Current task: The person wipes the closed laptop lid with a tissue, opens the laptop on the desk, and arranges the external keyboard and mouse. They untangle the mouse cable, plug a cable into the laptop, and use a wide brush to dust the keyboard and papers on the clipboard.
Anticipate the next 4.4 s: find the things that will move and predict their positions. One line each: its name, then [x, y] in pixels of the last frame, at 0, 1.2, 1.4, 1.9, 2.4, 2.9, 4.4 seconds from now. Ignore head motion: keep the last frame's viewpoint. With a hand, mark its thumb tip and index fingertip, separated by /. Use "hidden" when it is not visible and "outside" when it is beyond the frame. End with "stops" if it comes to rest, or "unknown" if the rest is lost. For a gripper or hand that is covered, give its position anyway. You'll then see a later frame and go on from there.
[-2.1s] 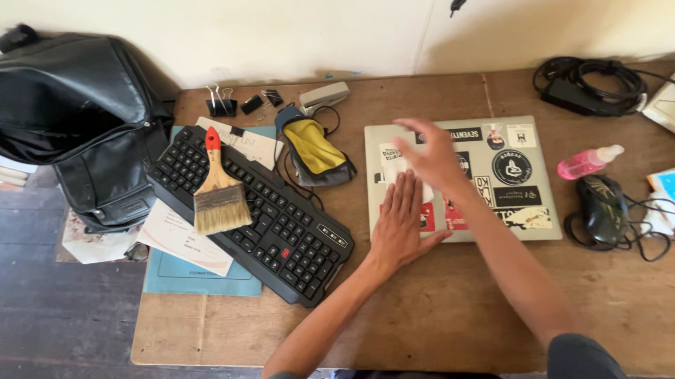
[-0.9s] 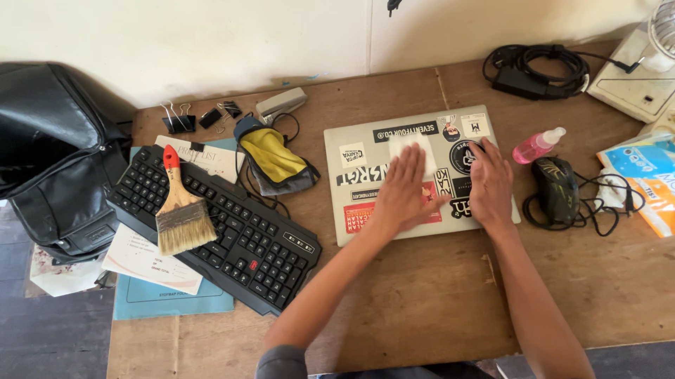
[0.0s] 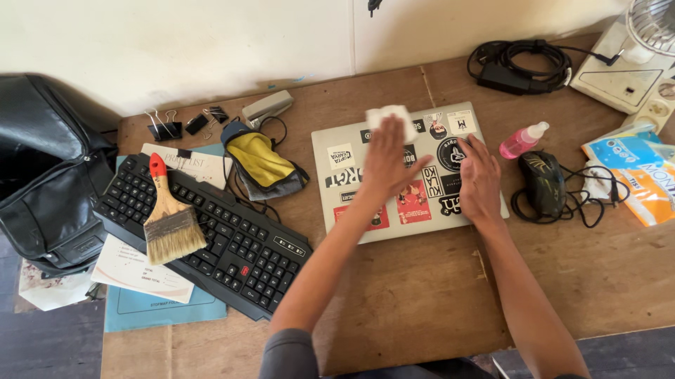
white tissue: [390, 123] [369, 128] [343, 138] [371, 165] [355, 136] [376, 198] [427, 202]
left hand: [431, 158]/[395, 118] [413, 165]/[377, 121] [390, 176]/[350, 132] [411, 190]/[364, 139] [401, 169]/[360, 124] [411, 238]/[380, 185] [457, 251]/[436, 192]

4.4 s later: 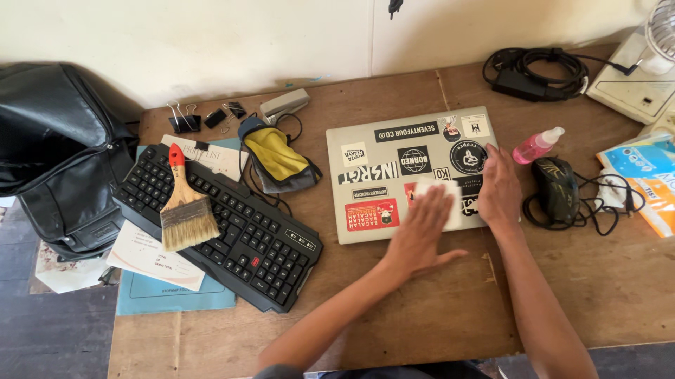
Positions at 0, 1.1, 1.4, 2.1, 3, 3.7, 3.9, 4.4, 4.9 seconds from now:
white tissue: [439, 203] [441, 202] [388, 210] [434, 204] [436, 202] [379, 209] [433, 205] [364, 215] [431, 222]
left hand: [467, 253]/[448, 193] [470, 253]/[449, 192] [422, 257]/[392, 201] [465, 255]/[441, 194] [468, 254]/[442, 193] [420, 252]/[383, 199] [466, 257]/[440, 197] [401, 255]/[367, 204] [462, 278]/[438, 214]

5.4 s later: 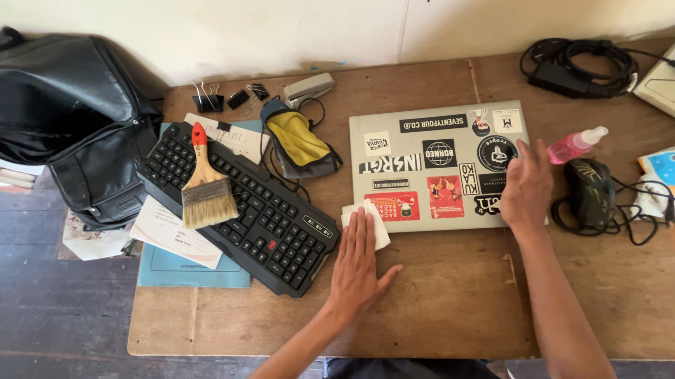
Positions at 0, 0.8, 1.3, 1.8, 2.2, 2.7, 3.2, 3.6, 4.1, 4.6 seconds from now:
white tissue: [364, 225] [378, 173] [388, 154] [425, 191] [414, 137] [377, 162] [377, 173] [368, 135] [380, 160] [378, 164]
left hand: [402, 264]/[366, 213] [421, 204]/[382, 159] [429, 186]/[390, 143] [460, 241]/[430, 181] [455, 174]/[417, 127] [421, 191]/[379, 149] [422, 209]/[379, 164] [414, 163]/[368, 124] [426, 192]/[380, 149] [426, 200]/[380, 154]
right hand: [516, 159]/[520, 140] [496, 166]/[503, 146] stops

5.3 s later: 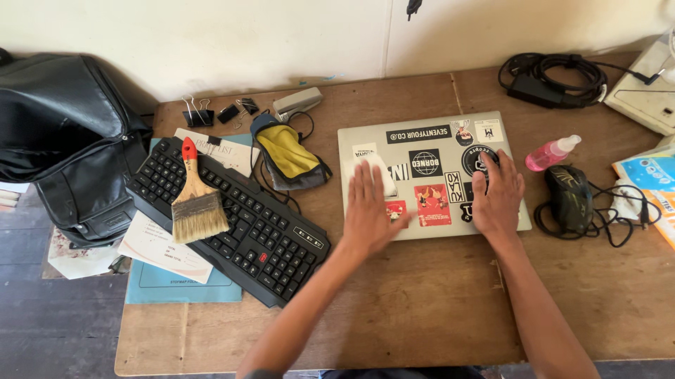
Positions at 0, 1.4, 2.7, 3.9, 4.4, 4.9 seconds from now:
white tissue: [369, 177] [382, 169] [393, 172] [366, 136] [347, 163] [348, 153]
left hand: [414, 212]/[371, 166] [427, 210]/[385, 159] [436, 218]/[397, 164] [402, 158]/[364, 124] [385, 182]/[336, 157] [368, 153]/[339, 147]
right hand: [477, 174]/[484, 154] [476, 175]/[483, 154] [477, 173]/[484, 153] [479, 174]/[485, 154] [486, 164]/[507, 149] [492, 151]/[502, 137]

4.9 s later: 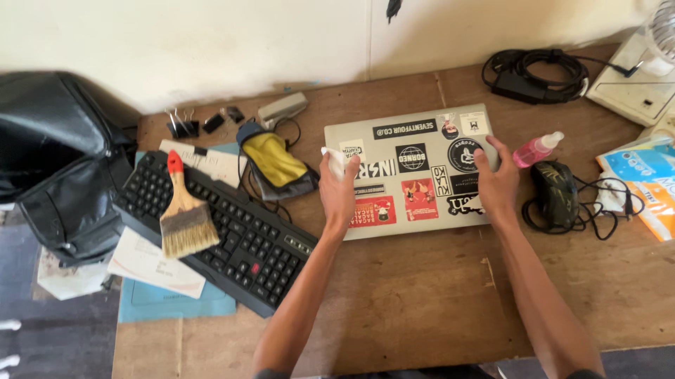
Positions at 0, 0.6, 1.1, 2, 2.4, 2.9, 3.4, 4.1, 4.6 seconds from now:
white tissue: [335, 160] [328, 125] [331, 130] [276, 140] [304, 127] stops
silver laptop with stickers: [416, 172] [403, 131] [405, 136] [406, 146] [408, 146] [409, 145] [412, 142] [415, 144] [420, 140]
left hand: [355, 159]/[328, 153] [344, 118]/[323, 119] [349, 124]/[323, 124] [312, 156]/[279, 133] [369, 166]/[347, 134] [427, 205]/[433, 163] [427, 197]/[452, 162] [430, 188]/[442, 178] [440, 162]/[451, 148]
right hand: [478, 152]/[487, 138] [465, 107]/[471, 96] [466, 112]/[471, 102] [461, 150]/[480, 129] [471, 154]/[487, 138] [495, 159]/[492, 147] [520, 161]/[512, 145] [525, 166]/[514, 150] [491, 174]/[489, 152]

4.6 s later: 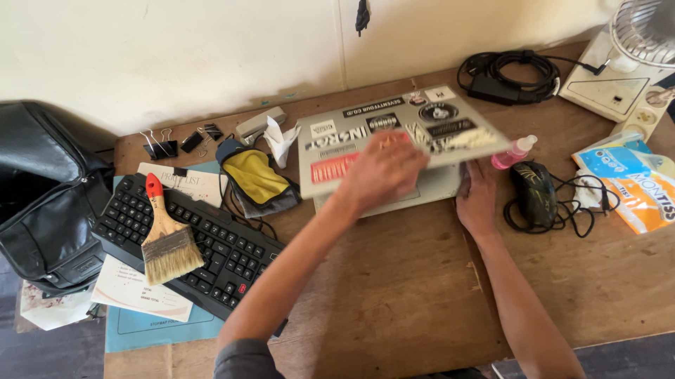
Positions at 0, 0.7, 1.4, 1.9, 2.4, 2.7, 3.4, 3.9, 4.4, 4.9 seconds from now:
silver laptop with stickers: [395, 149] [375, 110] [376, 110] [376, 109] [375, 109] [375, 109] [380, 113] [375, 116] stops
left hand: [416, 172]/[425, 158] [376, 8]/outside [370, 21]/outside [372, 58]/[360, 3] [361, 58]/[348, 1] [372, 58]/outside [371, 125]/[343, 73] [369, 216]/[348, 174] [272, 210]/[228, 188] [153, 230]/[114, 242]
right hand: [469, 177]/[466, 155] [466, 173]/[465, 149] [468, 173]/[467, 149] [467, 175]/[468, 153] [466, 177]/[469, 155] [467, 178]/[469, 155] [462, 180]/[463, 159] [500, 161]/[547, 130] [384, 208]/[398, 179] [304, 266]/[302, 251]

